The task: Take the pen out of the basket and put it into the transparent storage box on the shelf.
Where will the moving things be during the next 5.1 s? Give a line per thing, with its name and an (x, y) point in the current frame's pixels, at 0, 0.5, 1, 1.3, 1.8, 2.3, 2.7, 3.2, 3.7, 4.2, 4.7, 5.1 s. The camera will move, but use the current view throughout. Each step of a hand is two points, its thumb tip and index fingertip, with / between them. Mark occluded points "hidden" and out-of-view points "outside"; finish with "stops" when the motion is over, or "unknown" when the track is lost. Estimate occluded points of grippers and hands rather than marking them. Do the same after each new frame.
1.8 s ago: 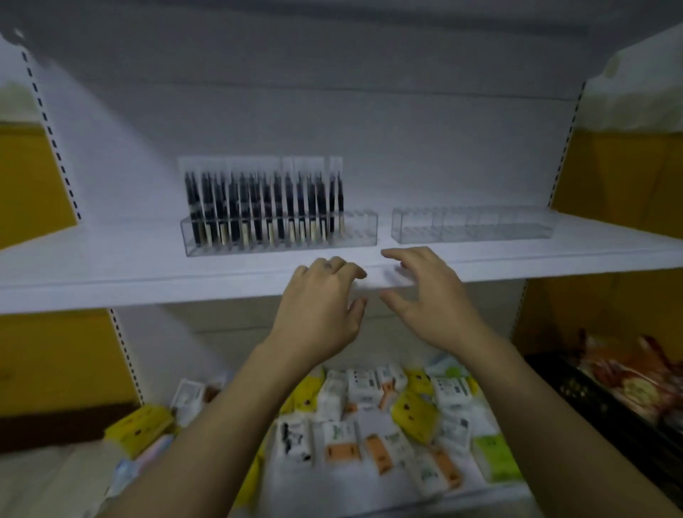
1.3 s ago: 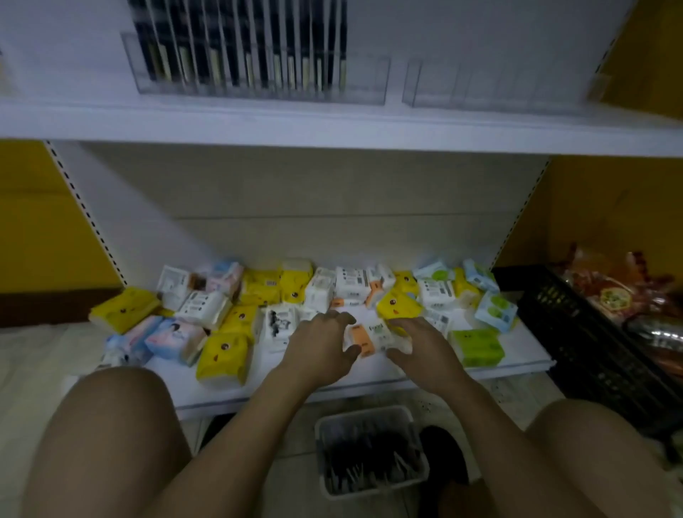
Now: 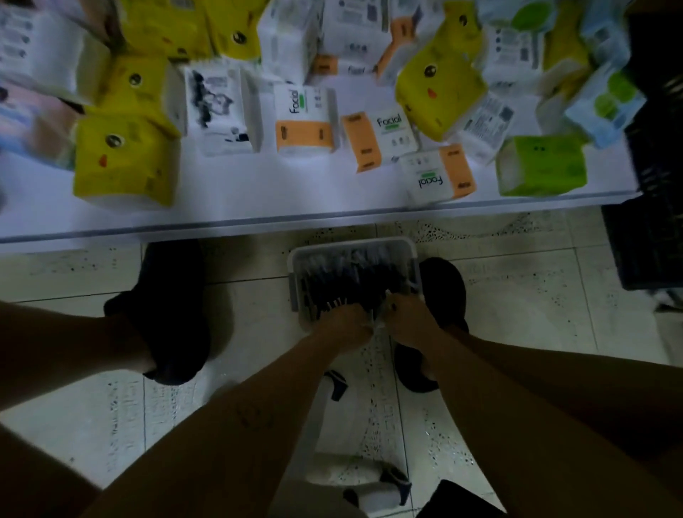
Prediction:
black pen with clear cap: hidden hidden hidden (343, 307) (305, 259) (308, 183) hidden hidden hidden hidden hidden hidden
black pen with clear cap: hidden hidden hidden hidden (370, 266) (414, 199) hidden hidden hidden hidden hidden hidden
left hand: (366, 325)/(363, 322) (371, 316)/(375, 327) (359, 314)/(349, 315) (337, 342)/(340, 323) (323, 276)/(335, 307) (308, 178)/(318, 198) unknown
right hand: (389, 309)/(383, 318) (381, 307)/(382, 303) (378, 302)/(378, 320) (380, 311)/(385, 312) (377, 273)/(373, 298) (416, 187)/(394, 196) unknown

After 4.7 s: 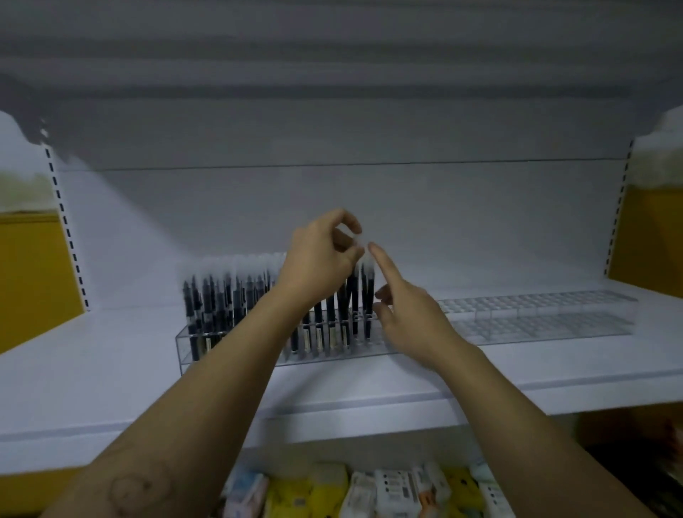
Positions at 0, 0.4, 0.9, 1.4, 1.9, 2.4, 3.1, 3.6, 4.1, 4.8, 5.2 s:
black pen with clear cap: (354, 288) (355, 278) (354, 294) (366, 299) hidden hidden hidden hidden hidden hidden hidden
left hand: (362, 240)/(361, 228) (366, 229)/(363, 215) (360, 251)/(354, 236) (357, 264)/(351, 235) (385, 413)/(380, 376) outside outside outside outside outside outside
right hand: (373, 300)/(370, 237) (384, 304)/(371, 238) (385, 304)/(369, 237) (373, 312)/(391, 237) (409, 414)/(405, 350) outside outside outside outside outside outside

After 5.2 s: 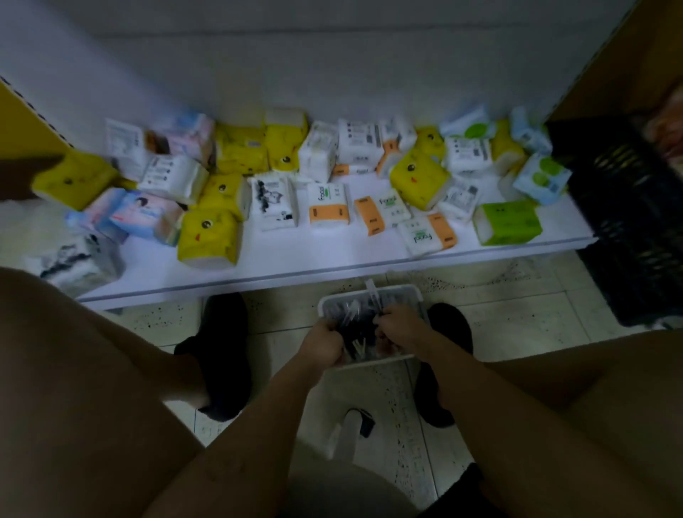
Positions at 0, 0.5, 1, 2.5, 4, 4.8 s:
black pen with clear cap: (330, 329) (348, 242) outside hidden hidden hidden
black pen with clear cap: (378, 307) (381, 223) outside hidden hidden hidden
left hand: (338, 339)/(350, 329) (349, 241)/(357, 243) outside unknown
right hand: (379, 322)/(377, 328) (380, 222)/(368, 227) outside unknown

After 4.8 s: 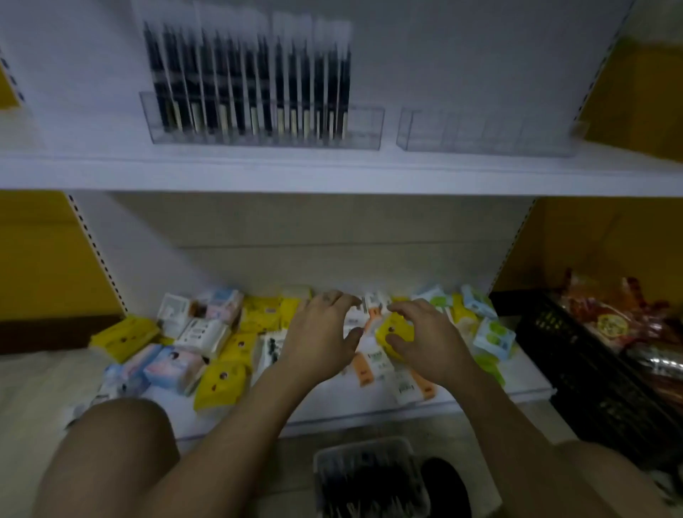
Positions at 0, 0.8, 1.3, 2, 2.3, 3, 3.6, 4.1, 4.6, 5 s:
black pen with clear cap: hidden hidden hidden hidden hidden (343, 452) (343, 368) (379, 248) (394, 144) (390, 26)
black pen with clear cap: hidden hidden hidden hidden hidden (380, 450) (382, 370) (400, 251) (420, 155) (422, 67)
left hand: (364, 320)/(362, 293) (348, 505)/(344, 499) (361, 507)/(358, 511) unknown
right hand: (387, 332)/(388, 305) (396, 473)/(398, 464) (404, 485)/(406, 488) (401, 504)/(399, 507) (396, 504)/(399, 512) (386, 473)/(387, 476) (379, 372)/(371, 362) (397, 251)/(387, 249) (408, 106)/(432, 63) (429, 1)/outside

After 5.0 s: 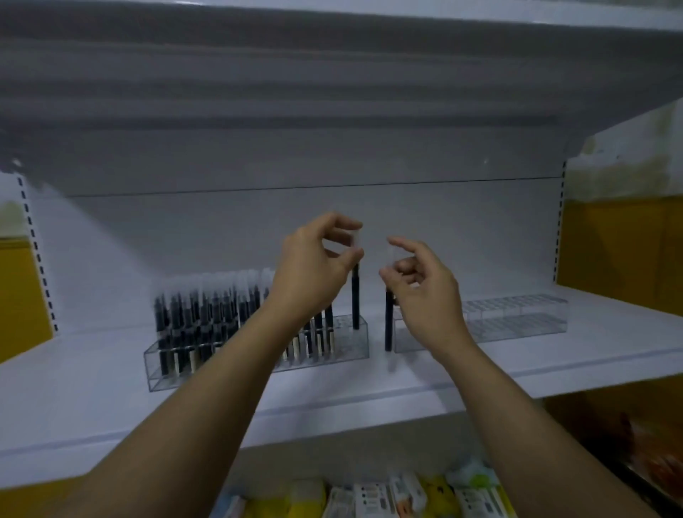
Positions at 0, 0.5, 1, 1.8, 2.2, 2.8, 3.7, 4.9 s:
black pen with clear cap: (355, 285) (343, 272) (338, 275) (336, 288) (339, 303) (333, 314) hidden hidden
black pen with clear cap: (390, 308) (357, 273) (350, 296) (349, 306) stops
left hand: (362, 245)/(361, 223) (351, 239)/(350, 223) (340, 238)/(338, 229) (340, 253)/(336, 246) (336, 261)/(338, 263) (338, 282)/(333, 257) outside outside
right hand: (383, 265)/(386, 238) (357, 240)/(364, 221) (344, 266)/(342, 245) (354, 291)/(338, 255) (356, 293)/(339, 253) (357, 310)/(357, 256) outside outside

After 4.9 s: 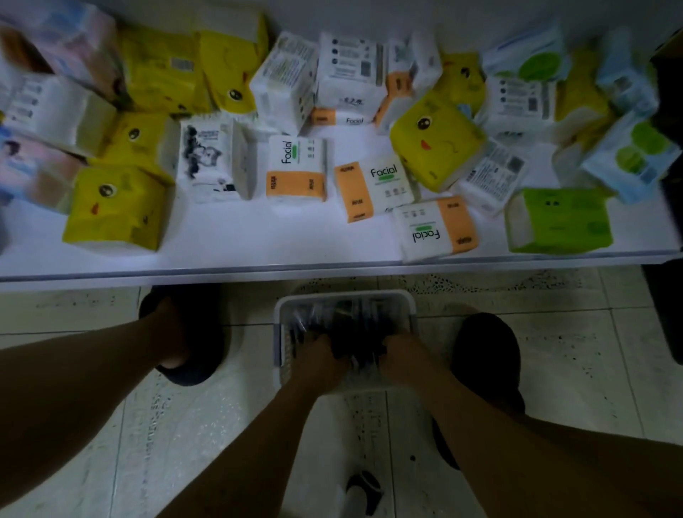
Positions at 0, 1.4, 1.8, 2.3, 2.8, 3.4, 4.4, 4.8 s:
left hand: (347, 355)/(336, 355) (357, 230)/(350, 172) unknown
right hand: (383, 360)/(388, 366) (429, 231)/(421, 262) unknown

